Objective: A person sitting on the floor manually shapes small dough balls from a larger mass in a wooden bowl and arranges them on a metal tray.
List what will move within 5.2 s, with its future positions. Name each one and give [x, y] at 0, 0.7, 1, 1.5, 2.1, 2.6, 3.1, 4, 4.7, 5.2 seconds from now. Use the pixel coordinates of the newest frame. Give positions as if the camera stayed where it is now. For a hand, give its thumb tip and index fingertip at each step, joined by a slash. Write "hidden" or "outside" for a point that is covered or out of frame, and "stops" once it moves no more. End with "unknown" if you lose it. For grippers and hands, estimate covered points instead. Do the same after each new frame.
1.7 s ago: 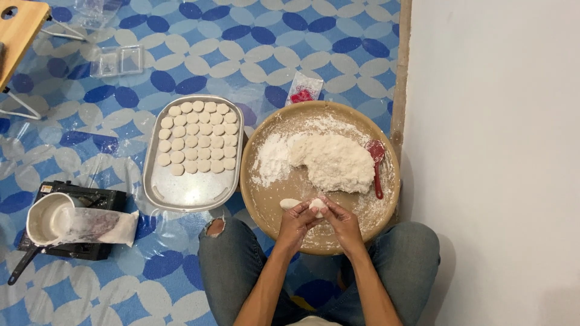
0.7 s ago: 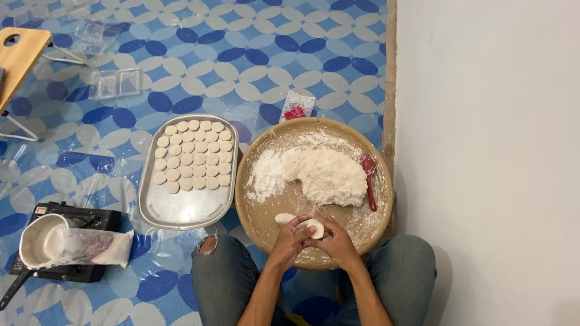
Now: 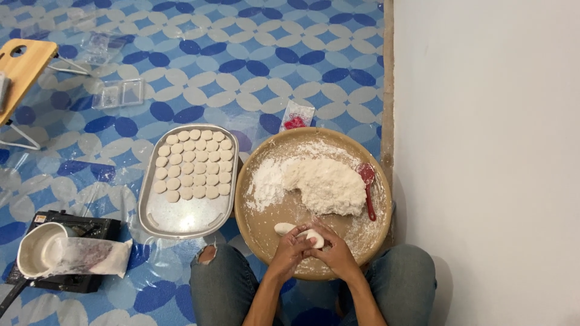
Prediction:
left hand: [313, 241]/[312, 227] [316, 242]/[318, 232] [312, 238]/[313, 234] [315, 242]/[310, 227] [310, 233]/[306, 224] [312, 239]/[306, 225] [307, 232]/[296, 217] [318, 239]/[310, 224] [313, 231]/[311, 228] [309, 226]/[308, 225]
right hand: [306, 253]/[314, 223] [310, 253]/[311, 229] [309, 254]/[316, 230] [306, 254]/[312, 225] [308, 248]/[310, 226] [309, 250]/[314, 230] [318, 233]/[325, 227] [319, 233]/[320, 228] [322, 231]/[321, 221] [324, 228]/[322, 215]

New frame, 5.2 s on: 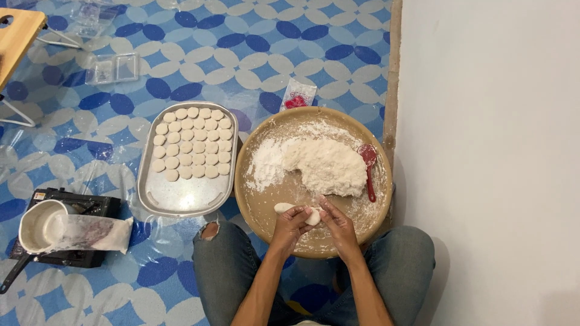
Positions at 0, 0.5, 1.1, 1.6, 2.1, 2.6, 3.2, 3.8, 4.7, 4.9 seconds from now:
small white dough disc: [313, 216] [314, 221] [328, 209] [336, 210] [321, 206] [313, 206] [310, 204] [316, 197] [312, 202] [312, 207]
left hand: [309, 210]/[308, 209] [315, 217]/[313, 213] [300, 198]/[288, 182] [290, 185]/[266, 168] [334, 230]/[323, 203] [310, 204]/[312, 207] [313, 208]/[309, 207] [325, 208]/[315, 196] [316, 209]/[312, 206] [318, 218]/[313, 209]
right hand: [324, 212]/[322, 199] [344, 202]/[312, 209] [359, 201]/[329, 196] [367, 201]/[337, 197] [354, 197]/[319, 196] [332, 202]/[316, 195] [318, 204]/[313, 200] [338, 197]/[319, 191] [317, 208]/[318, 193] [316, 207]/[317, 192]

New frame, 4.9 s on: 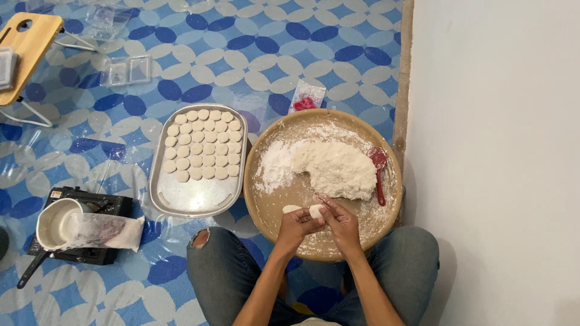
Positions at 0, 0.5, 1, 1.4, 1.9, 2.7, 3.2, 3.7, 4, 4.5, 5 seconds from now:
small white dough disc: [317, 211] [318, 214] [314, 211] [310, 214] [311, 215] [313, 204] [314, 214] [299, 207] [259, 188] [206, 165] [200, 158]
left hand: [323, 222]/[318, 213] [324, 224]/[321, 214] [320, 216]/[319, 211] [311, 208]/[311, 206] [310, 210]/[312, 208] [312, 212]/[306, 203] [307, 207]/[308, 207] [298, 206]/[291, 195] [256, 187]/[253, 177] [205, 166]/[201, 163] [199, 160]/[194, 157]
right hand: [321, 211]/[323, 196] [322, 212]/[323, 199] [320, 212]/[321, 204] [321, 210]/[320, 195] [317, 216]/[317, 204] [322, 209]/[322, 205] [321, 209]/[320, 201] [309, 209]/[308, 195] [262, 206]/[267, 180] [209, 174]/[213, 158] [204, 164]/[205, 157]

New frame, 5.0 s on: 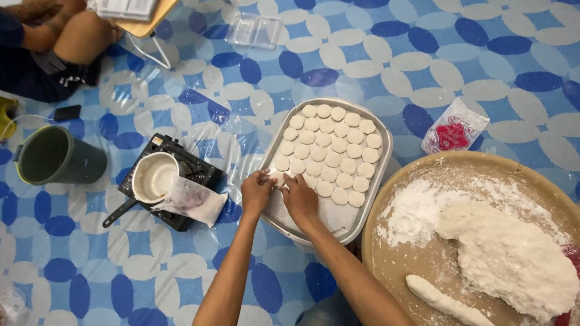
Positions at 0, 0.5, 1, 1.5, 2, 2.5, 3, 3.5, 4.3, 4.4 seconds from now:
small white dough disc: [277, 178] [268, 182] hidden hidden hidden hidden [262, 182] stops
small white dough disc: [291, 134] [291, 134] [291, 134] [291, 134] [281, 141] [282, 137] [277, 134] [279, 138] [277, 143] [275, 145]
left hand: [277, 182]/[270, 174] [263, 180]/[266, 170] [269, 159]/[268, 147] [279, 154]/[276, 146] [279, 150]/[273, 140] [277, 149]/[272, 133] [274, 144]/[265, 132] [272, 140]/[269, 140] [268, 139]/[268, 140] [269, 144]/[268, 141]
right hand: [281, 190]/[284, 178] [271, 192]/[274, 180] [331, 234]/[332, 220] [344, 237]/[342, 225] [299, 192]/[300, 182] [292, 146]/[286, 138] [278, 141]/[279, 134] [278, 136]/[278, 134] [280, 140]/[282, 133] [281, 142]/[282, 134]

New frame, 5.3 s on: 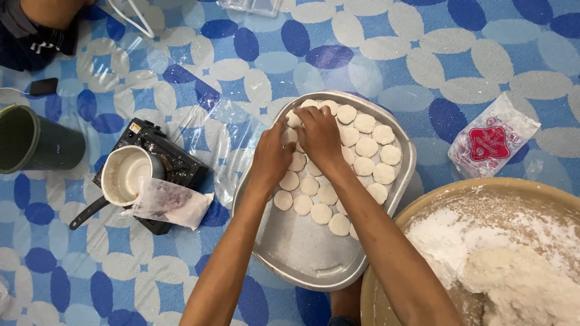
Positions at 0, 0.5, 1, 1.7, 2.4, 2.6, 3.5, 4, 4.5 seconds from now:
small white dough disc: [289, 136] [289, 148] stops
left hand: [292, 147]/[287, 120] [279, 157]/[277, 141] [280, 176]/[274, 153] [273, 196]/[270, 175] [296, 200]/[292, 185] [304, 190]/[304, 180] [326, 164]/[325, 148] [327, 175]/[327, 160] [330, 199]/[334, 184]
right hand: [300, 129]/[294, 112] [301, 153]/[296, 138] [291, 168]/[287, 156] [295, 194]/[294, 178] [310, 206]/[312, 191] [317, 195]/[318, 185] [337, 156]/[336, 144] [341, 179]/[346, 162] [350, 187]/[351, 176]

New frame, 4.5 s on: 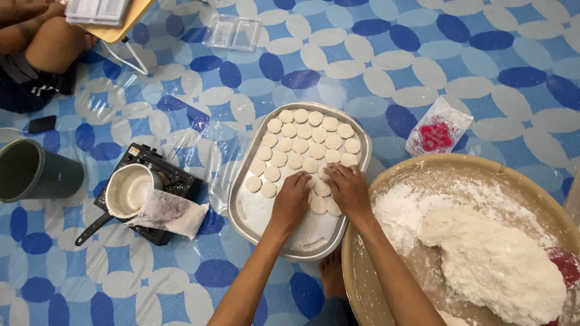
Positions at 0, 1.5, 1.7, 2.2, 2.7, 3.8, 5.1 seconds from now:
rolled dough log: [453, 321] [453, 321] [453, 321] [453, 321] [453, 321] [430, 320] [435, 324]
small lump of dough: hidden hidden hidden hidden hidden [460, 316] outside
left hand: [307, 192]/[309, 178] [342, 173]/[339, 161] [340, 172]/[338, 160] [362, 201]/[366, 190] [426, 285]/[435, 273] [442, 322]/[455, 307] outside/[464, 322]
right hand: [323, 181]/[323, 172] [353, 161]/[352, 151] [353, 155]/[352, 146] [401, 235]/[397, 223] [464, 318]/[454, 308] outside/[459, 311] outside/[491, 315]

